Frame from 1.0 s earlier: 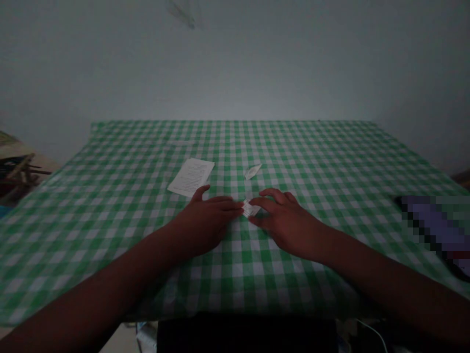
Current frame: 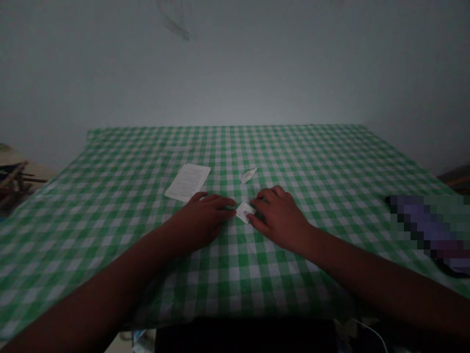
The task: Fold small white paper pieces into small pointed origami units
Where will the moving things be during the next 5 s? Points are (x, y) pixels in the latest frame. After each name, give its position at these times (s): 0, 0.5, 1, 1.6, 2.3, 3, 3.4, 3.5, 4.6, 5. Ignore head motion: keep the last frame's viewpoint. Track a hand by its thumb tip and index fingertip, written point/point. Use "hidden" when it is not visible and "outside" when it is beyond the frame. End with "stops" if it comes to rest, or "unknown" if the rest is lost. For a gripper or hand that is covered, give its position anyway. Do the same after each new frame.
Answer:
small folded white printed paper: (245, 212) (245, 211) (243, 214) (244, 211) (243, 214) (241, 210) (237, 208) stops
left hand: (218, 222)/(238, 216) (234, 219)/(237, 218) (235, 216)/(243, 197) (232, 213)/(245, 209) (234, 219)/(238, 219) (237, 214)/(239, 208) (237, 216)/(239, 196) (237, 217)/(240, 197) (224, 212)/(230, 212) (224, 213)/(229, 215)
right hand: (248, 216)/(248, 205) (247, 217)/(252, 212) (249, 219)/(249, 213) (266, 203)/(266, 209) (249, 223)/(247, 220) (248, 210)/(250, 212) (249, 223)/(237, 214) (249, 223)/(236, 213) (250, 228)/(233, 214) (250, 228)/(233, 213)

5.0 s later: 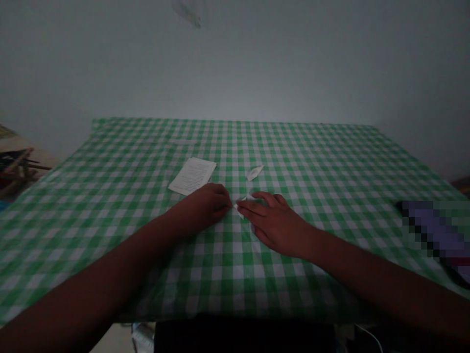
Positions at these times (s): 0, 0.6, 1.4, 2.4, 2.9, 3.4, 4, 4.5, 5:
left hand: (228, 209)/(233, 213) (221, 212)/(234, 213) (219, 214)/(234, 211) (222, 214)/(238, 212) (221, 213)/(239, 212) (221, 214)/(239, 210) (233, 208)/(240, 205) stops
right hand: (254, 226)/(237, 210) (254, 226)/(237, 211) (254, 227)/(236, 210) (258, 215)/(242, 199) (256, 210)/(246, 195) (256, 215)/(242, 203) (257, 218)/(242, 206) (253, 223)/(238, 211) (253, 224)/(238, 211)

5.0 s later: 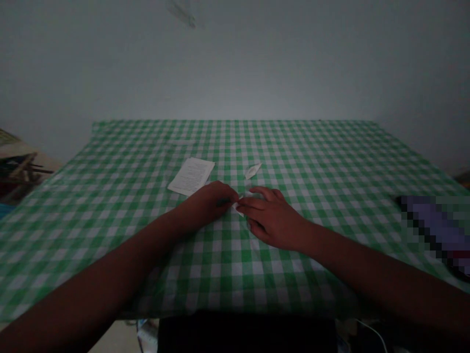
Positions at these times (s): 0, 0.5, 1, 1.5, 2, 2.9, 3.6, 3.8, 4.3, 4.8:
left hand: (231, 204)/(238, 203) (223, 215)/(236, 212) (221, 216)/(237, 215) (221, 217)/(239, 212) (220, 217)/(240, 212) (221, 217)/(239, 212) (221, 217)/(239, 214) (220, 217)/(238, 214) (222, 216)/(239, 213) (238, 207)/(239, 207)
right hand: (251, 222)/(236, 209) (251, 221)/(235, 209) (256, 212)/(240, 206) (255, 216)/(244, 211) (260, 214)/(239, 206) (259, 222)/(240, 212) (253, 227)/(243, 221) (259, 224)/(247, 219) (260, 221)/(239, 213) (260, 219)/(239, 213)

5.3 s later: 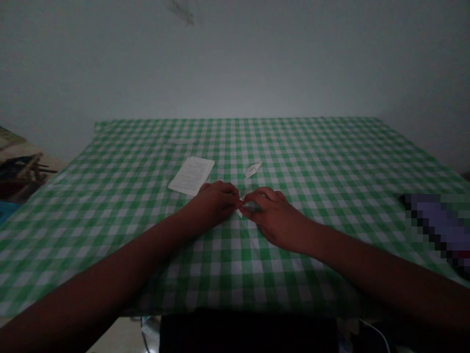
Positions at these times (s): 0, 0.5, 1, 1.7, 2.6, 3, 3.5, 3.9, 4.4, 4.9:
small folded white printed paper: (240, 206) (241, 208) (246, 211) (248, 209) (251, 206) (251, 204) (250, 206) (251, 206) (247, 207) (250, 201)
left hand: (238, 208)/(240, 209) (236, 208)/(244, 209) (240, 212)/(245, 213) (245, 214)/(247, 215) (250, 211)/(249, 215) (243, 207)/(244, 210) (246, 210)/(246, 212) (244, 208)/(244, 210) (239, 209)/(243, 209) (225, 199)/(226, 198)
right hand: (260, 220)/(239, 210) (261, 217)/(245, 218) (251, 216)/(248, 210) (253, 212)/(250, 210) (255, 212)/(255, 214) (263, 201)/(263, 202) (256, 210)/(256, 211) (268, 201)/(261, 197) (251, 212)/(253, 215) (258, 205)/(260, 210)

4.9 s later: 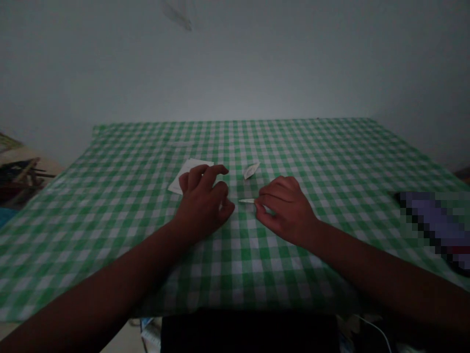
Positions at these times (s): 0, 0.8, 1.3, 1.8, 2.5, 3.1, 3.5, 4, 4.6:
left hand: (224, 200)/(225, 199) (245, 209)/(244, 214) (242, 210)/(242, 213) (239, 207)/(238, 213) (236, 202)/(236, 199) (247, 212)/(247, 199) (245, 208)/(247, 206) (246, 209)/(246, 211) (243, 208)/(244, 209)
right hand: (256, 205)/(258, 210) (253, 211)/(254, 213) (257, 208)/(254, 205) (259, 199)/(260, 200) (255, 205)/(259, 209) (256, 208)/(248, 207) (257, 207)/(253, 206) (256, 208)/(255, 210) (260, 207)/(257, 206)

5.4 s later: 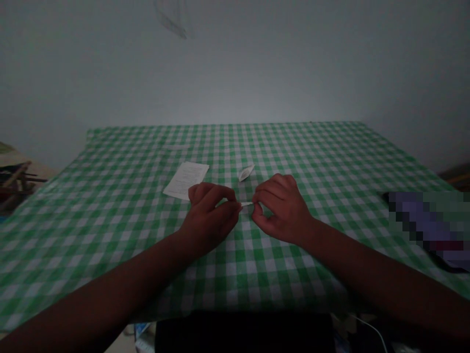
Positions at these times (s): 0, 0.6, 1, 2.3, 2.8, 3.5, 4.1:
small folded white printed paper: (247, 204) (247, 200) (245, 201) (246, 230) (243, 215) stops
left hand: (237, 208)/(239, 208) (234, 204)/(234, 204) (230, 207)/(230, 204) (245, 243)/(243, 237) (243, 227)/(241, 220) (245, 227)/(246, 221) (243, 224)/(244, 215)
right hand: (258, 205)/(256, 205) (262, 199)/(261, 203) (262, 199)/(263, 203) (252, 233)/(251, 230) (251, 225)/(251, 224) (248, 225)/(246, 221) (250, 223)/(246, 219)

